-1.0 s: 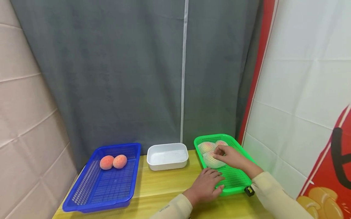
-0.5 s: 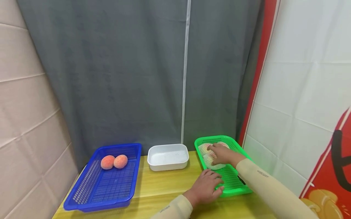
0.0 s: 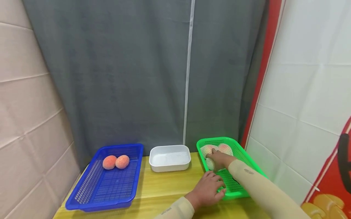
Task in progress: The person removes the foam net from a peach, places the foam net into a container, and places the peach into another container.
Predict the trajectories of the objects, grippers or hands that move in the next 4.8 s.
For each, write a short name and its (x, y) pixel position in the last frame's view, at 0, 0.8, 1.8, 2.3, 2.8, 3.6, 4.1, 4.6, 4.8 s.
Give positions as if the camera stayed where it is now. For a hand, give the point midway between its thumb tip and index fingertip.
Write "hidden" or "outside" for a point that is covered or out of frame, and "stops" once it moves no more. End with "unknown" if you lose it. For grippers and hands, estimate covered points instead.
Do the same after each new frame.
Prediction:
yellow-pink peach: (213, 162) (213, 162) (207, 156) (186, 166) (179, 176) (173, 194) (172, 195) (173, 194) (174, 194)
white foam net: (212, 163) (211, 163) (205, 156) (184, 166) (177, 176) (172, 194) (170, 196) (171, 195) (174, 195)
left hand: (226, 191) (226, 191) (203, 177) (166, 168) (158, 171) (159, 175) (160, 176) (164, 179) (164, 180)
right hand: (210, 167) (209, 166) (205, 159) (187, 169) (178, 179) (174, 198) (170, 201) (170, 198) (173, 191)

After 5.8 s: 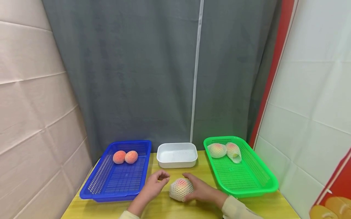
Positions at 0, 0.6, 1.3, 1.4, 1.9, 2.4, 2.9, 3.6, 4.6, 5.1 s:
yellow-pink peach: (182, 189) (181, 190) (185, 172) (185, 171) (185, 171) (185, 174) (184, 174) (182, 174) (176, 173) (175, 174)
white foam net: (181, 190) (181, 190) (184, 173) (185, 171) (185, 172) stops
left hand: (169, 180) (170, 181) (168, 175) (169, 174) (171, 173) (176, 176) (178, 178) (178, 177) stops
right hand: (182, 188) (180, 191) (184, 174) (185, 172) (184, 173) (183, 175) (181, 177) (181, 176) (183, 175) (187, 179)

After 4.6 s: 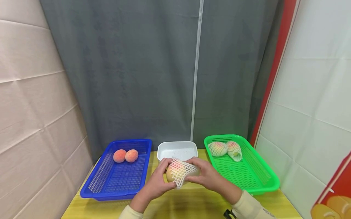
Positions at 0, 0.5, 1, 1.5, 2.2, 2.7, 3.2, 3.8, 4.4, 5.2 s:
white foam net: (182, 172) (183, 172) (185, 173) (187, 174) (186, 167) (184, 154) (182, 143) (181, 141) (181, 143) (180, 150)
right hand: (184, 174) (187, 178) (187, 179) (187, 177) (189, 172) (192, 157) (187, 147) (186, 144) (186, 146) (182, 153)

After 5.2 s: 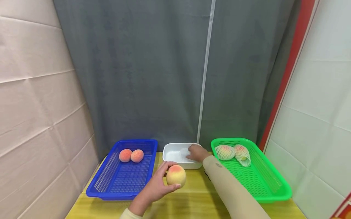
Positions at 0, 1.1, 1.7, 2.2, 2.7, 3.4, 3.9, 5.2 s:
yellow-pink peach: (176, 176) (174, 176) (175, 176) (176, 177) (176, 177) (175, 177) (156, 166) (142, 144)
left hand: (179, 177) (177, 177) (178, 177) (179, 177) (179, 179) (177, 179) (158, 168) (142, 143)
right hand: (187, 155) (188, 159) (188, 154) (190, 166) (197, 181) (198, 185) (198, 187) (200, 191)

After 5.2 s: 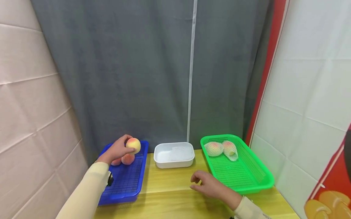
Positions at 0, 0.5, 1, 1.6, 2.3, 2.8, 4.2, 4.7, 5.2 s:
yellow-pink peach: (133, 145) (135, 148) (138, 151) (137, 156) (136, 162) (136, 164) hidden (135, 164) (135, 164)
left hand: (133, 145) (135, 149) (137, 152) (136, 158) (136, 163) (135, 166) (152, 159) (171, 178) (174, 189)

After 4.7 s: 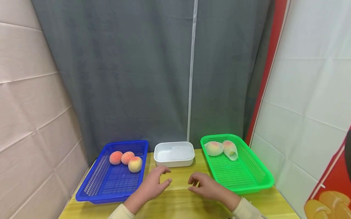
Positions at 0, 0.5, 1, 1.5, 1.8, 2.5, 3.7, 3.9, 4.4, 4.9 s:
left hand: (171, 178) (174, 189) (177, 183) (193, 176) (203, 173) (228, 181) (235, 183) stops
right hand: (189, 189) (187, 190) (190, 186) (203, 174) (213, 168) (223, 163) (228, 143) (226, 142) (225, 147) (226, 149)

